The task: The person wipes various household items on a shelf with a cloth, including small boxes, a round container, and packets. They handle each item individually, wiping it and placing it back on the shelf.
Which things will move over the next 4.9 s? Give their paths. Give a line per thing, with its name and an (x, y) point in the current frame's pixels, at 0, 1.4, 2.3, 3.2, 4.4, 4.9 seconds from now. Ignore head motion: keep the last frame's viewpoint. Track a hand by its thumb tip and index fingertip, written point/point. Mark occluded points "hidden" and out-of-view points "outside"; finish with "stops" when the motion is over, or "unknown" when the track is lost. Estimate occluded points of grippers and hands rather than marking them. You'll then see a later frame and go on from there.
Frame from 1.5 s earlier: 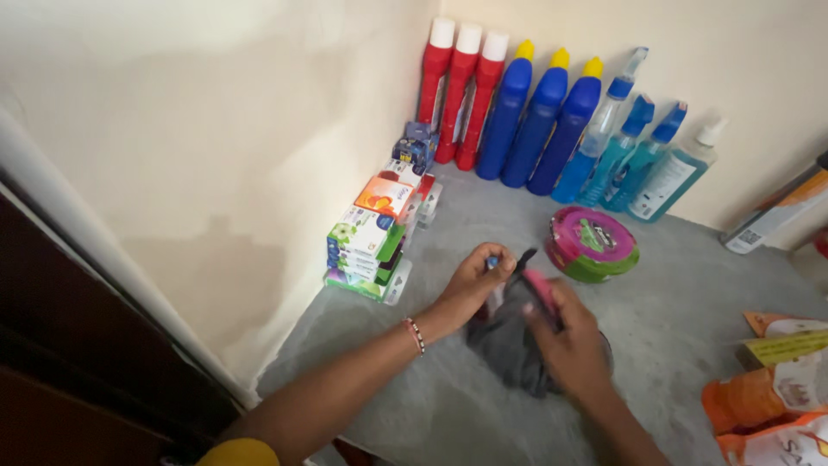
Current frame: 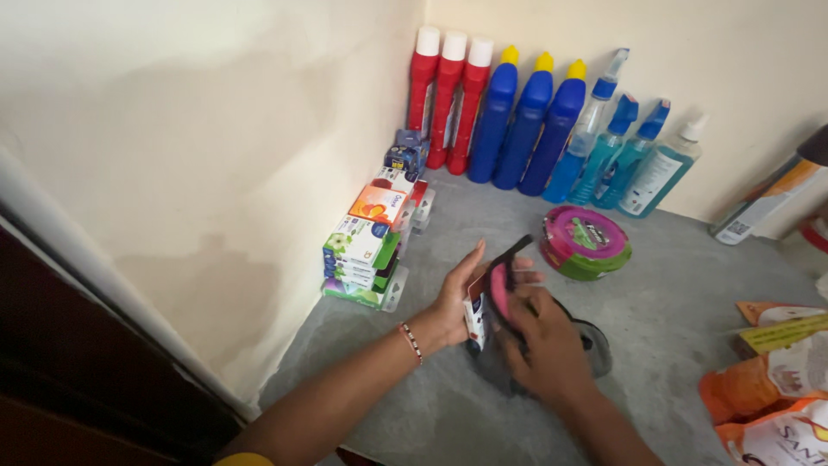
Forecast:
grey and pink cloth: (517, 339) (507, 341) (501, 343) (512, 340) (516, 346) (519, 368)
small white box with red flower: (476, 311) (478, 271) (477, 255) (419, 199) (410, 201) (377, 203)
left hand: (476, 241)/(528, 263) (459, 227)/(512, 245) (485, 239)/(513, 274) (409, 212)/(435, 171) (398, 217)/(397, 187) (590, 316)/(605, 273)
right hand: (501, 336)/(504, 304) (505, 322)/(514, 297) (516, 331)/(512, 290) (518, 314)/(522, 292) (515, 319)/(519, 297) (503, 355)/(498, 318)

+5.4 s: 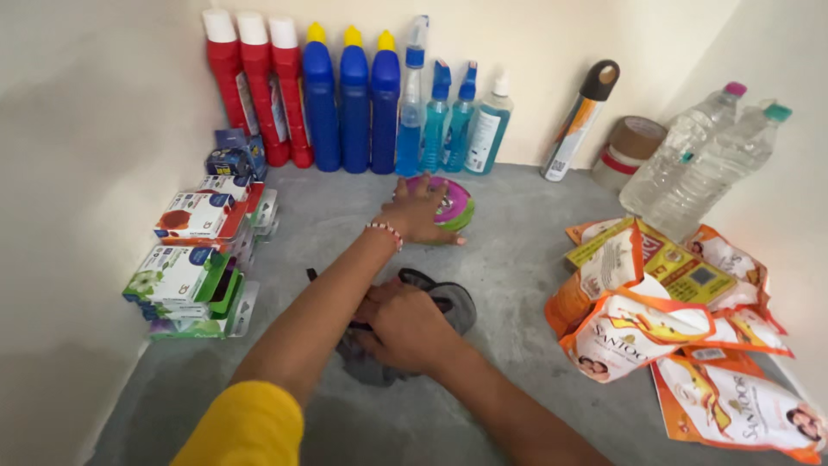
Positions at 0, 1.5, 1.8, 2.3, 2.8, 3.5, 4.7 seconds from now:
grey and pink cloth: (395, 339) (436, 335) (410, 356) (442, 334) (417, 387) (451, 385) (458, 360)
round pink and green container: (441, 206) (383, 254) (394, 247) (391, 263) (358, 249) (350, 241) (350, 241)
orange and white Santoor pouch: (634, 335) (634, 335) (634, 335) (634, 335) (634, 335) (632, 332) (427, 256)
left hand: (460, 246)/(443, 187) (391, 301)/(333, 221) (364, 276)/(347, 225) (394, 309)/(335, 226) (369, 288)/(317, 231) (633, 338)/(658, 287) (434, 289)/(437, 270)
right hand: (360, 342)/(350, 314) (414, 262)/(439, 270) (343, 283)/(361, 265) (422, 231)/(438, 248) (407, 326)/(423, 321) (434, 345)/(445, 316) (488, 308)/(501, 301)

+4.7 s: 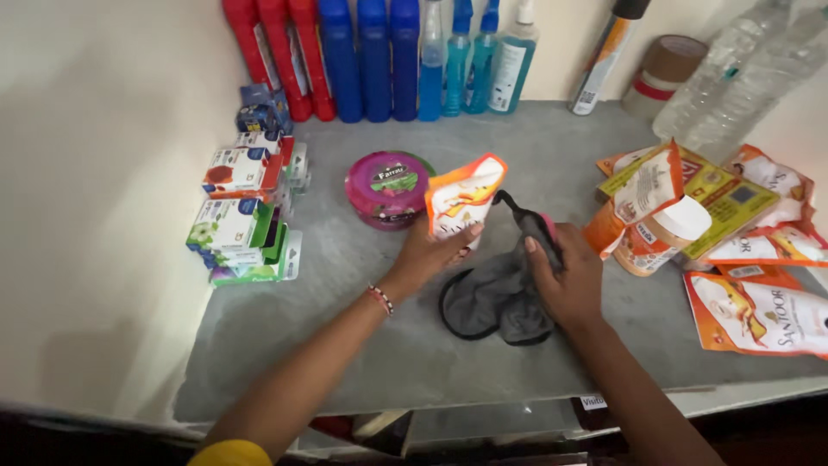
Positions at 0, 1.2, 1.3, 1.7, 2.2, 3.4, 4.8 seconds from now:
grey and pink cloth: (502, 291) (477, 281) (496, 237) (494, 263) (465, 248) (507, 257) (508, 211)
orange and white Santoor pouch: (462, 201) (454, 207) (453, 224) (455, 230) (460, 194) (278, 144) (376, 197)
left hand: (477, 225)/(477, 209) (426, 203)/(462, 209) (418, 198)/(456, 204) (415, 202)/(451, 213) (452, 216)/(451, 183) (224, 138)/(259, 115) (375, 238)/(339, 215)
right hand: (530, 242)/(542, 235) (471, 227)/(466, 196) (496, 189)/(503, 164) (505, 199)/(499, 209) (473, 226)/(475, 200) (480, 202)/(506, 194) (394, 238)/(376, 214)

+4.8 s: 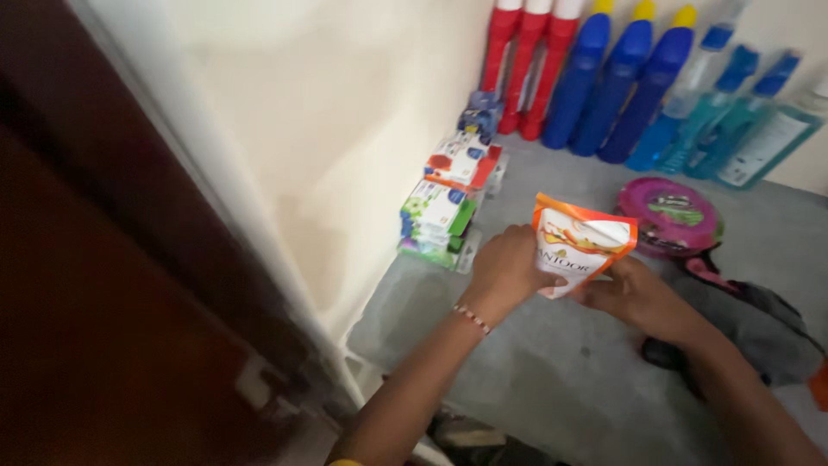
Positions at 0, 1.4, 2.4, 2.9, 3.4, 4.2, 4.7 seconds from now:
grey and pink cloth: (750, 330) (752, 381) (775, 346) (713, 299) (682, 363) (706, 312) (605, 299)
orange and white Santoor pouch: (576, 246) (441, 250) stops
orange and white Santoor pouch: outside outside (654, 276) (640, 286) (631, 259) (640, 310) (565, 225)
left hand: (563, 286)/(533, 247) (783, 402)/(806, 366) (643, 212)/(663, 236) (642, 226)/(685, 242) (621, 198)/(626, 194) (670, 296)/(682, 256) (568, 205)/(608, 196)
right hand: (582, 295)/(569, 263) (725, 384)/(775, 339) outside (696, 278)/(752, 244) (670, 321)/(685, 282) (688, 290)/(745, 248) (613, 368)/(592, 305)

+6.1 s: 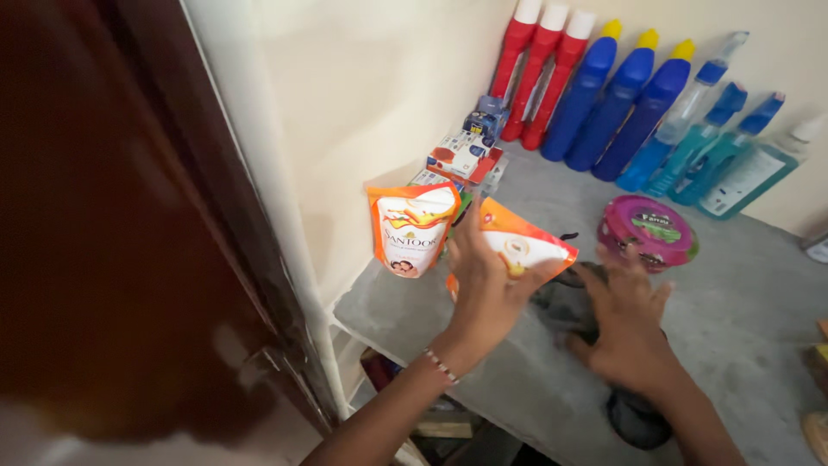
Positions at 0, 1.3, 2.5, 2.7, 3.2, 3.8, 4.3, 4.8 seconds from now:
grey and pink cloth: (589, 330) (630, 340) (679, 435) (661, 428) (645, 428) (670, 422) (675, 323) (713, 337)
orange and white Santoor pouch: (515, 254) (369, 265) stops
yellow packet with red label: (818, 362) (818, 362) (818, 362) (818, 362) outside outside (647, 284) (659, 287)
left hand: (556, 266)/(473, 200) (545, 319)/(554, 292) outside outside outside outside/(809, 214) (602, 250)/(584, 263) (663, 294)/(642, 262)
right hand: (564, 341)/(577, 261) (525, 313)/(524, 268) (669, 387)/(670, 354) (660, 390)/(661, 360) (644, 392)/(649, 360) (654, 387)/(685, 352) (597, 327)/(616, 263) (731, 317)/(761, 272)

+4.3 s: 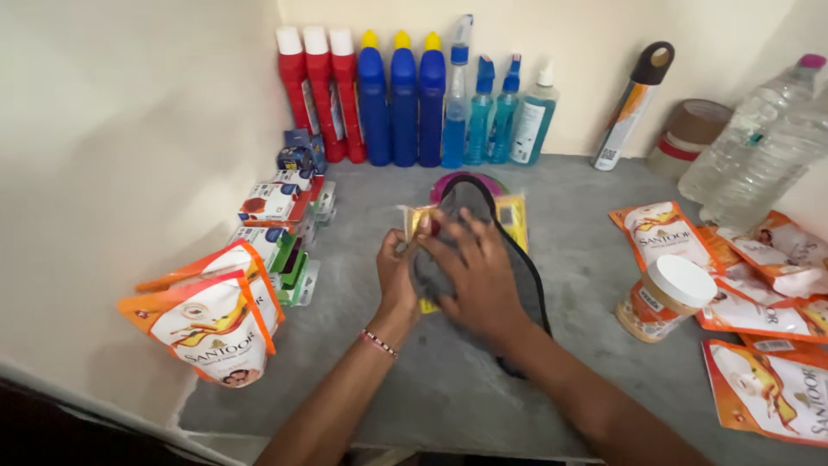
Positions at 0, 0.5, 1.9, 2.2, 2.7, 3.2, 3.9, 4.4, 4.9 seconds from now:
grey and pink cloth: (489, 265) (508, 267) (504, 292) (517, 292) (511, 293) (508, 298) (497, 359) (509, 375) (510, 305)
yellow packet with red label: (466, 239) (446, 249) (373, 217) (388, 209) (384, 208) (382, 192) stops
orange jar with white lid: (664, 299) (664, 299) (664, 299) (664, 299) (664, 299) (664, 299) (664, 299) (673, 323) (450, 182)
left hand: (422, 225)/(416, 242) (460, 250)/(440, 228) (332, 222)/(348, 220) (376, 232)/(373, 250) (418, 252)/(365, 201) (421, 227)/(363, 190) (510, 236)/(510, 226) (672, 333)/(703, 286) (474, 168)/(426, 153)
right hand: (439, 296)/(423, 237) (515, 245)/(517, 200) (487, 239)/(485, 209) (509, 238)/(509, 202) (498, 242)/(504, 202) (494, 248)/(504, 207) (459, 295)/(474, 282) (466, 312)/(474, 283) (507, 248)/(527, 224)

